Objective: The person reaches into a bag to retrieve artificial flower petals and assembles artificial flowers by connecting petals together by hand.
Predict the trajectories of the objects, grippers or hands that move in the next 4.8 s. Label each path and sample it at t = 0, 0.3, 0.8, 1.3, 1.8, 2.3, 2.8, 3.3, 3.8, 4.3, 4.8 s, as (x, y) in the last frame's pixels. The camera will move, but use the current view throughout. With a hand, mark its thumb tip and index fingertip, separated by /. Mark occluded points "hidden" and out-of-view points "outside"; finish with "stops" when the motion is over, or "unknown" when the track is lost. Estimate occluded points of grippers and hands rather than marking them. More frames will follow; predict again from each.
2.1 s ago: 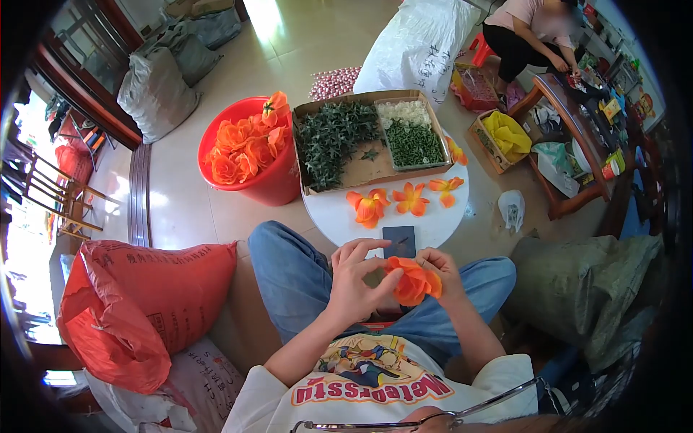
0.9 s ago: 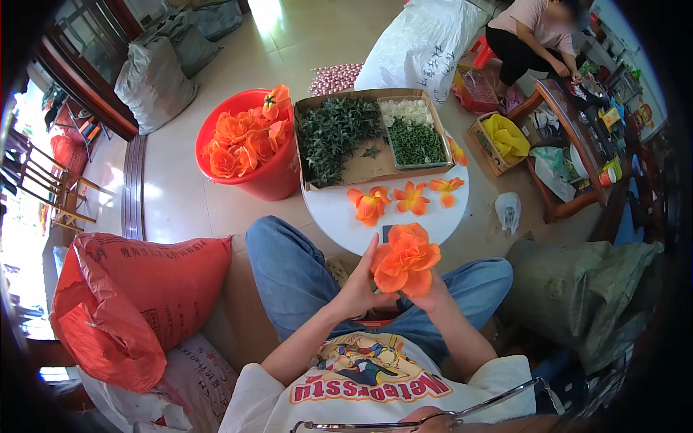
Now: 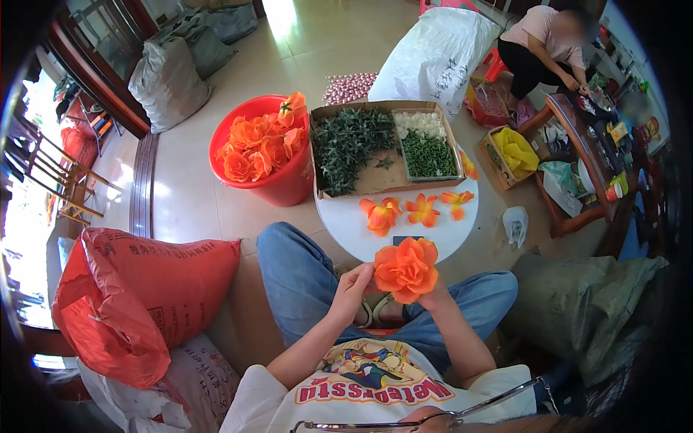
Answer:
full orange artificial rose: (406, 270) (399, 270) (393, 266) (310, 197) (239, 155) stops
left hand: (368, 266)/(384, 264) (364, 256)/(379, 259) (362, 253)/(375, 259) (277, 203)/(291, 199) (222, 172)/(230, 167) (218, 164)/(209, 161) (322, 231)/(314, 208) (348, 252)/(347, 236) stops
right hand: (417, 263)/(405, 253) (412, 260)/(398, 250) (403, 256)/(392, 246) (391, 263)/(381, 265) (375, 281)/(368, 280) (374, 285)/(369, 285) (422, 252)/(422, 249) (453, 188)/(454, 186) (431, 164)/(433, 163) stops

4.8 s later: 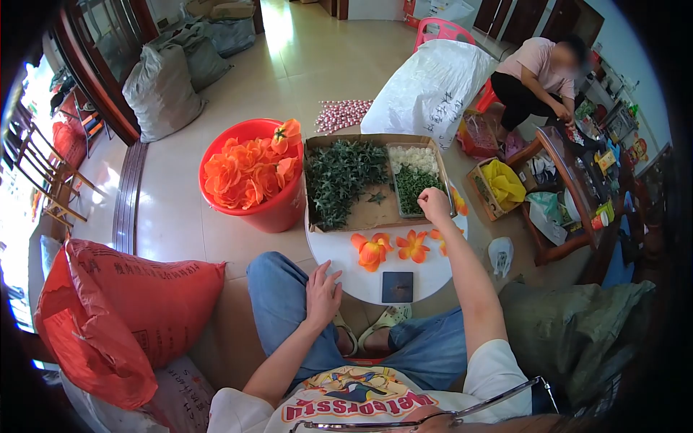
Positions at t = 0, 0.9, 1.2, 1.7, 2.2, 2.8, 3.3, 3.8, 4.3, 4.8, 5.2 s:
large orange petal layer: (370, 251) (370, 251) (370, 251) (370, 251) (370, 251) (352, 249) (342, 249) (343, 257) (342, 260) (348, 258) (349, 258)
orange petal layer with yellow centre: hidden hidden hidden hidden hidden (376, 252) (376, 252) (357, 248) (366, 248) stops
small green plastic stem: (419, 201) (423, 265) (406, 285) stops
left hand: (339, 286)/(339, 273) (340, 286)/(341, 274) (342, 287)/(343, 275) (342, 287)/(344, 276) (344, 288)/(344, 273) (342, 246)/(339, 248) (333, 251)/(328, 257) (332, 252)/(329, 250) (342, 257)/(332, 243) (355, 267)/(339, 245) (356, 269)/(336, 246)
right hand: (419, 201)/(422, 200) (427, 265)/(424, 264) (413, 285)/(415, 283) (409, 288)/(415, 284) (418, 285)/(421, 273) (428, 278)/(428, 272) (401, 254)/(397, 251) (386, 254)/(379, 248) (426, 267)/(426, 260) (449, 254)/(454, 248) (463, 234)/(466, 224)

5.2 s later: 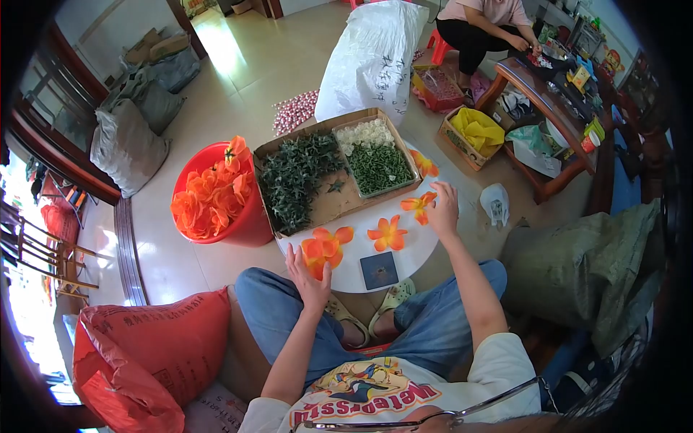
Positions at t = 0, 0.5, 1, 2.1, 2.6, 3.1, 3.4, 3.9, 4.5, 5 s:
small orange-yellow petal layer: (387, 234) (395, 238) (393, 247) (389, 250) (387, 250) (379, 263) (384, 269) (392, 267) (395, 257) (406, 237)
left hand: (326, 265)/(299, 248) (335, 268)/(316, 250) (383, 248)/(371, 228) (382, 260)/(381, 249) (364, 249)/(365, 247) (377, 263)/(381, 258) (376, 264)/(382, 257) (382, 273)/(384, 259) (370, 261)/(370, 256) (359, 275)/(356, 266)
right hand: (434, 198)/(433, 187) (396, 233)/(405, 232) (397, 240)/(396, 238) (397, 248)/(392, 243) (402, 246)/(400, 241) (395, 284)/(387, 276) (405, 268)/(409, 243) (398, 265)/(397, 259) (406, 248)/(401, 251) (410, 234)/(414, 228)

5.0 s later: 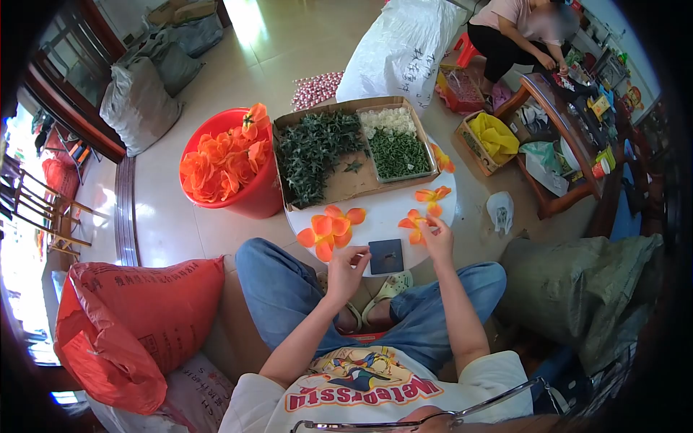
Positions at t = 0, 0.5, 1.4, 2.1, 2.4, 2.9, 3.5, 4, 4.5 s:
small orange-yellow petal layer: (418, 226) (421, 227) (412, 264) (393, 272) (391, 279) (396, 256) (393, 253) (392, 255) (404, 253)
left hand: (369, 257)/(367, 249) (396, 258)/(394, 248) (391, 278)/(395, 271) (388, 278)/(388, 275) (387, 285)/(389, 282) (388, 256)/(391, 255) (386, 250)/(390, 250) (378, 251)/(376, 244) (394, 258)/(392, 251)
right hand: (422, 224)/(426, 219) (435, 235)/(438, 225) (427, 260)/(412, 263) (408, 273)/(406, 272) (402, 282)/(399, 282) (406, 253)/(403, 254) (406, 249)/(403, 249) (400, 252)/(397, 252) (427, 210)/(427, 209)

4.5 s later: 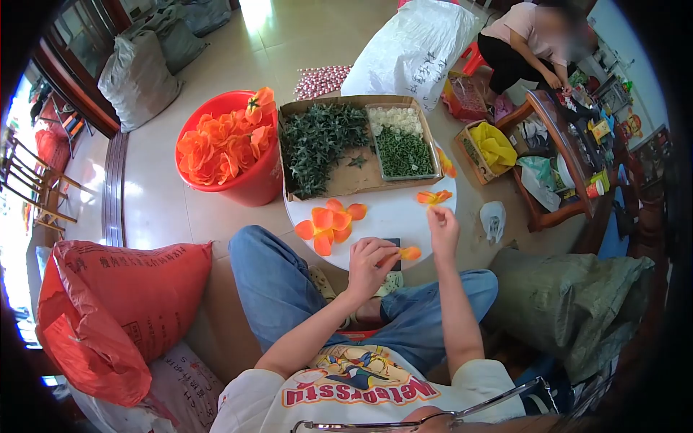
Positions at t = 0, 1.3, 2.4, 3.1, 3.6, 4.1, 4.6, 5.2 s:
small orange-yellow petal layer: (407, 253) (407, 253) (407, 251) (406, 251) (406, 250) (386, 257) (384, 255) (392, 253)
small white plastic piece: hidden hidden hidden (383, 136) (412, 219) (394, 252) (391, 252) (401, 257)
left hand: (396, 257)/(396, 251) (397, 257)/(395, 252) (396, 257)/(395, 250) (395, 258)/(394, 249) (396, 259)/(394, 251) (391, 260)/(389, 250) (389, 265)/(382, 245) (390, 266)/(381, 241)
right hand: (430, 212)/(430, 211) (417, 196)/(416, 182) (412, 157)/(417, 151) (391, 133)/(390, 134) (415, 219)/(412, 213) (397, 258)/(396, 245) (394, 258)/(398, 250) (403, 258)/(406, 243)

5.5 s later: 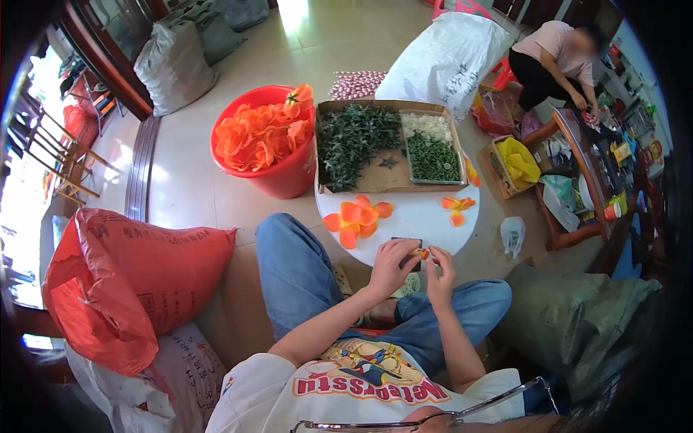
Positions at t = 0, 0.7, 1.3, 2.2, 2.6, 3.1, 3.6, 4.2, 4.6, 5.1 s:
large orange petal layer: (349, 224) (359, 227) (385, 246) (418, 249) (413, 249) (416, 251) (410, 252) stops
left hand: (417, 262)/(417, 244) (349, 233)/(347, 230) (357, 241)/(364, 244) (393, 243)/(396, 245) (392, 245)/(396, 246) (396, 246)/(398, 250) (395, 248)/(397, 249) (390, 276)/(389, 272) (392, 312)/(390, 309) (374, 301)/(371, 299)
right hand: (429, 260)/(432, 248) (443, 256)/(444, 244) (419, 281)/(428, 253) (423, 249)/(424, 248) (425, 248)/(424, 248) (432, 251)/(442, 242) (418, 253)/(420, 251) (419, 255)/(421, 246) (433, 253)/(433, 245) (419, 254)/(422, 248)

